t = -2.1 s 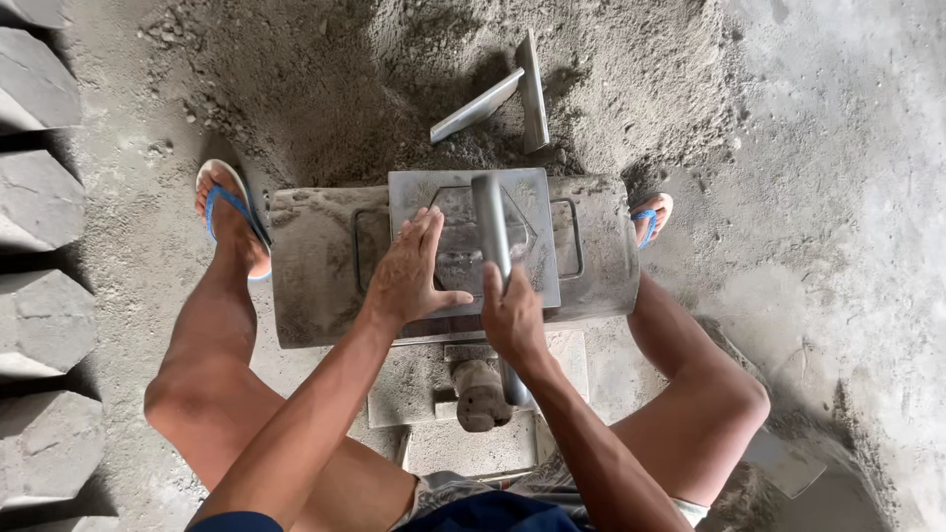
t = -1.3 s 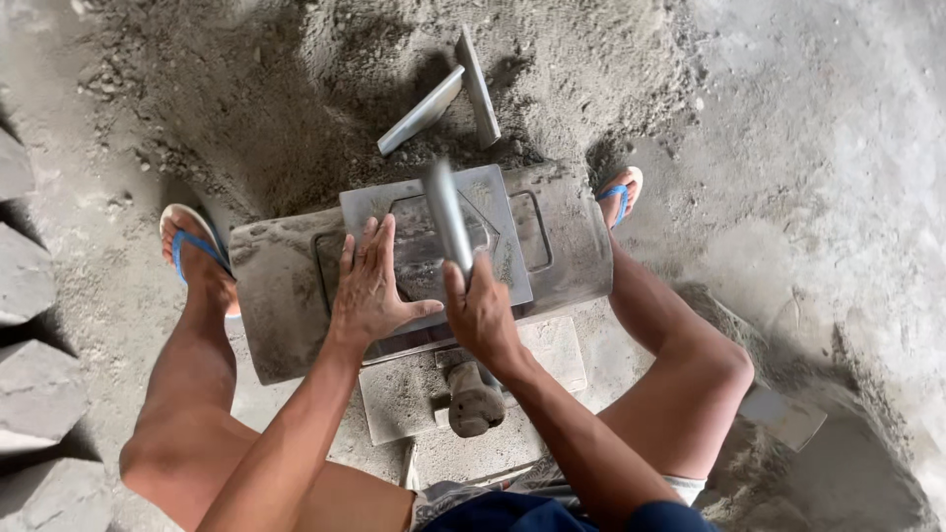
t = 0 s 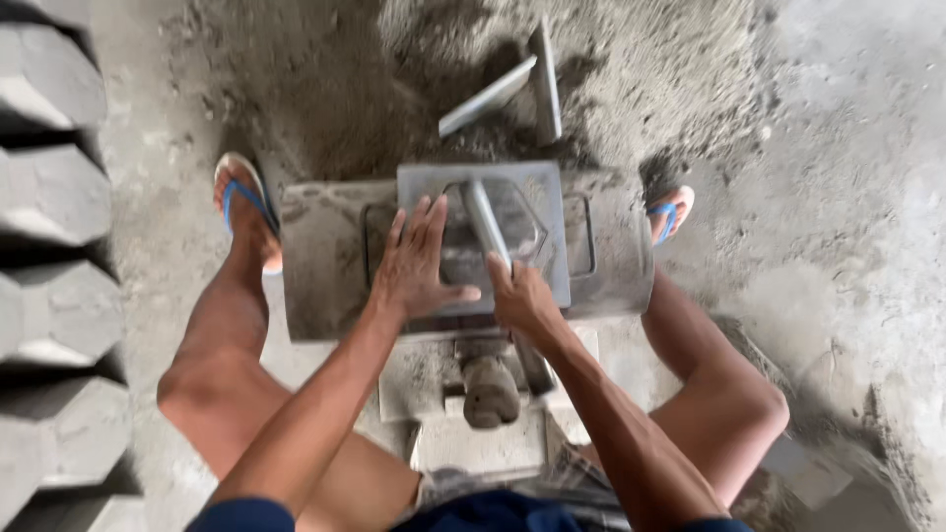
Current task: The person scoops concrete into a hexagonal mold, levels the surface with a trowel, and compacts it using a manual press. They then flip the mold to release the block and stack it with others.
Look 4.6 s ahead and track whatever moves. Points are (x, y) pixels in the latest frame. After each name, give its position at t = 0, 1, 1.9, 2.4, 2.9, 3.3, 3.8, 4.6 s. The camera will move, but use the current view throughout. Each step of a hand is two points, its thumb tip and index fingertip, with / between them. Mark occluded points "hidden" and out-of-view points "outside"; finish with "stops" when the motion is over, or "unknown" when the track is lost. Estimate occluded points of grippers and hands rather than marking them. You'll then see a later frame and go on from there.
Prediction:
metal pipe: (506, 281) (645, 237) (649, 254) stops
square steel mold with hexagonal cavity: (482, 239) (482, 239) (481, 243) (499, 396) (498, 384) (488, 368) stops
hexagonal press lid with handle: (473, 236) (473, 236) (484, 237) (499, 392) (512, 441) (500, 422) (509, 423) (327, 285)
left hand: (487, 309)/(449, 210) (643, 226)/(645, 203) (376, 206)/(381, 220) (395, 353)/(392, 372) (413, 362)/(419, 377) (411, 360)/(408, 378) (531, 469)/(513, 421) (341, 275)/(306, 275)
right hand: (485, 265)/(494, 306) (639, 249)/(662, 250) (572, 193)/(566, 199) (593, 338)/(589, 339) (577, 349)/(566, 357) (600, 369)/(598, 358) (541, 459)/(532, 427) (339, 255)/(321, 256)

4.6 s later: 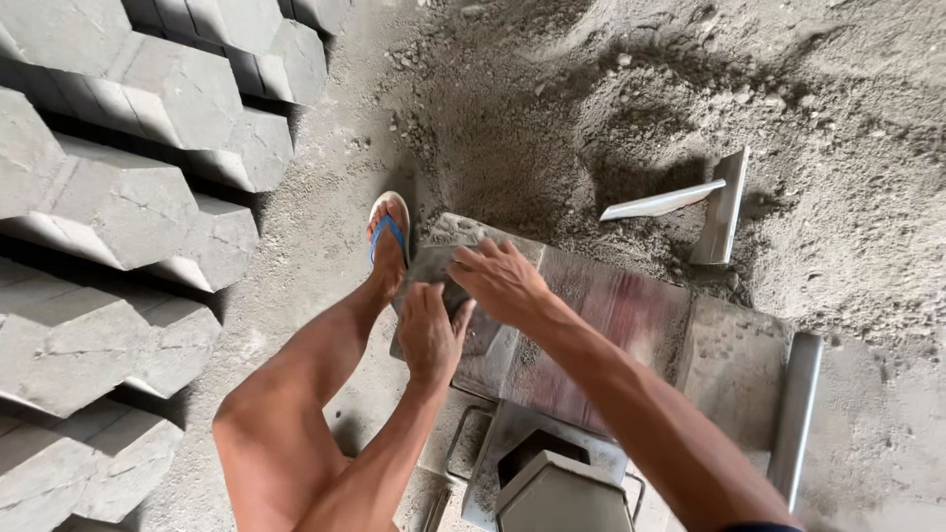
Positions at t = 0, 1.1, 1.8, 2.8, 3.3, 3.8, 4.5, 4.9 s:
hexagonal concrete block: (562, 502) (580, 517) hidden hidden hidden hidden hidden hidden
left hand: (474, 310)/(442, 296) (489, 421)/(537, 427) unknown
right hand: (480, 290)/(463, 285) (669, 491)/(625, 480) unknown

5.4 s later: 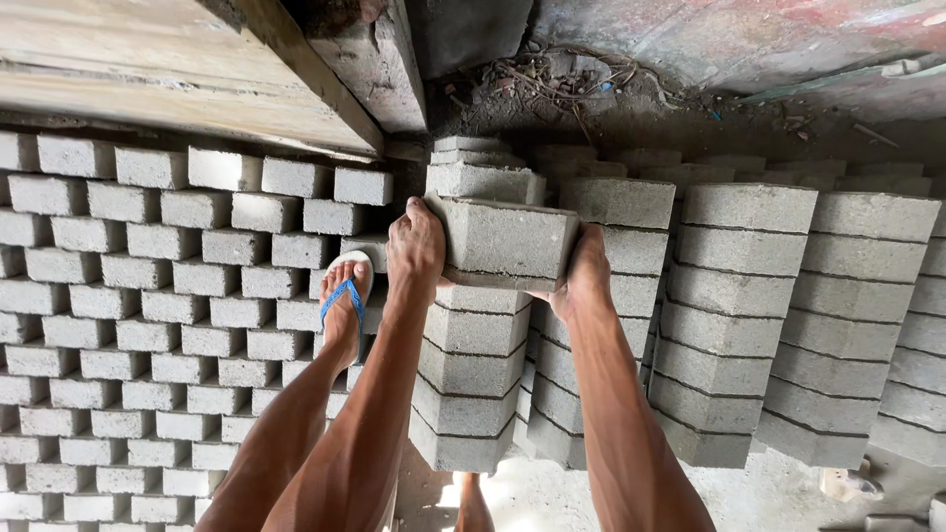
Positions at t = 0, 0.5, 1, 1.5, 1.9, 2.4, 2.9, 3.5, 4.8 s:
black hexagonal base plate: (500, 281) (486, 292) outside outside outside outside outside outside outside
left hand: (412, 212)/(434, 231) (404, 282)/(423, 281) outside outside outside outside outside outside outside
right hand: (575, 235)/(559, 244) (556, 297)/(544, 278) outside outside outside outside outside outside outside

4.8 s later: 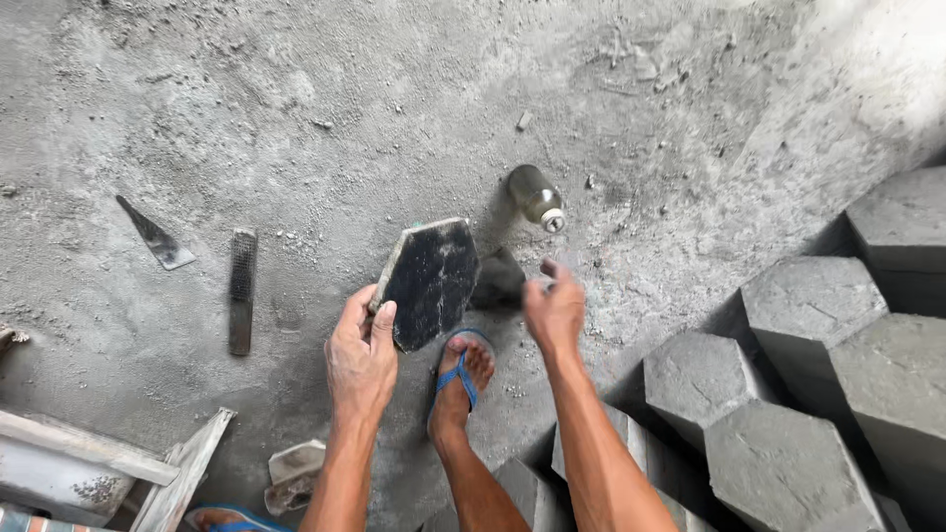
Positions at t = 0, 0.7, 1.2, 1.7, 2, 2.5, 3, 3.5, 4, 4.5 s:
square steel mold with hexagonal cavity: (208, 231) (208, 231) (208, 231) (208, 231) (208, 231) (208, 231) (208, 231) (208, 231) (208, 231) (300, 223)
black hexagonal base plate: (429, 282) (425, 327) (441, 310) (488, 372) (319, 308) outside (123, 186) (165, 196) (145, 183) (145, 183)
dark rag: (500, 278) (548, 280) (600, 399) (600, 399) (600, 399) hidden hidden hidden hidden hidden
left hand: (389, 310)/(381, 295) (388, 354)/(381, 338) (398, 336)/(391, 320) (454, 370)/(450, 363) (155, 346)/(185, 331) outside outside (88, 225)/(80, 237) (72, 237)/(73, 227) (247, 289)/(257, 301)
right hand: (535, 291)/(543, 271) (559, 320)/(585, 280) (551, 283)/(598, 264) (570, 392)/(549, 368) (310, 301)/(323, 277) outside (9, 112)/(39, 114) (104, 147)/(101, 142) (84, 158)/(63, 157) (303, 147)/(304, 131)

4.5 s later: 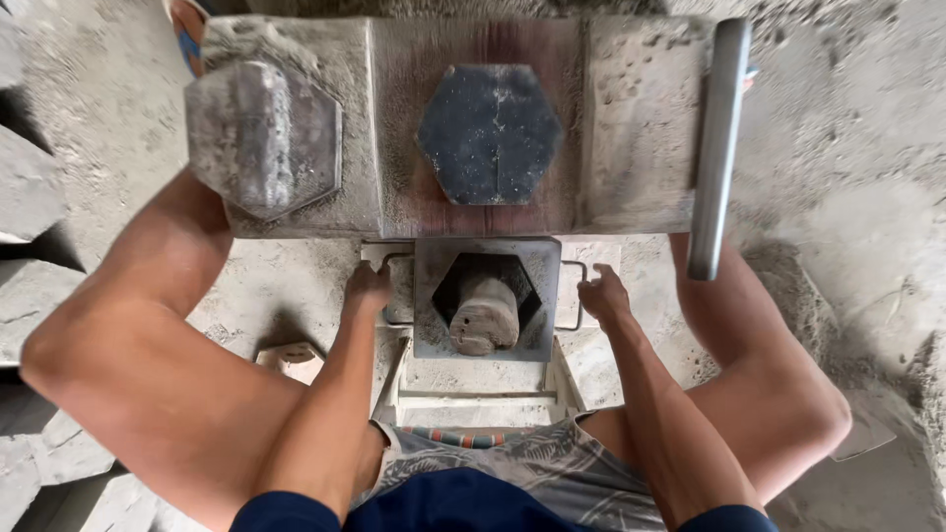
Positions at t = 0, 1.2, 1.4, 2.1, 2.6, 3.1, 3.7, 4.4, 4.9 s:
square steel mold with hexagonal cavity: (486, 299) (480, 109) (475, 100) (478, 106) stops
flat metal scraper: outside outside outside outside outside outside outside (521, 42) (563, 201)
left hand: (383, 272)/(367, 272) (407, 112)/(342, 63) (393, 101)/(342, 45) outside outside outside outside (374, 23)/outside outside
right hand: (584, 293)/(596, 275) (633, 60)/(616, 75) (636, 54)/(619, 72) outside outside outside outside (548, 51)/(478, 2) (581, 179)/(534, 182)

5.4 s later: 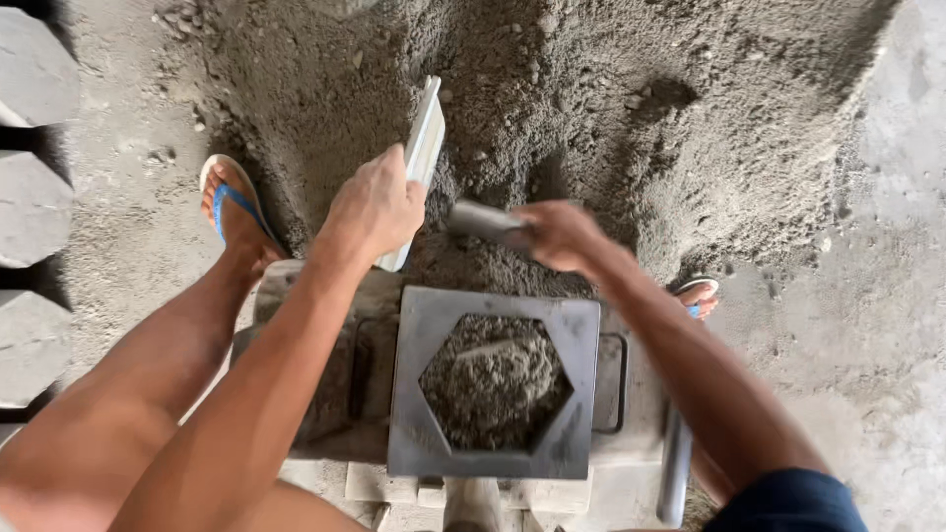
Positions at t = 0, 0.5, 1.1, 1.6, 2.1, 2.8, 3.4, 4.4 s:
flat metal scraper: (415, 170) (396, 204) (465, 350) (455, 357) (512, 209) (428, 184) (470, 370) (481, 273)
flat metal scraper: (510, 231) (519, 235) (533, 447) outside (686, 309) (578, 219) (576, 470) (703, 452)
left hand: (410, 200)/(401, 167) (389, 232)/(373, 202) (436, 428)/(440, 383) (434, 414)/(456, 362) (481, 256)/(498, 221) (421, 227)/(417, 219) (449, 457)/(448, 400) (439, 316)/(474, 277)
right hand: (521, 253)/(506, 238) (518, 244)/(524, 249) (566, 434)/(509, 414) outside/(586, 531) (713, 329)/(706, 318) (565, 235)/(571, 239) (600, 458)/(562, 413) (692, 467)/(698, 473)

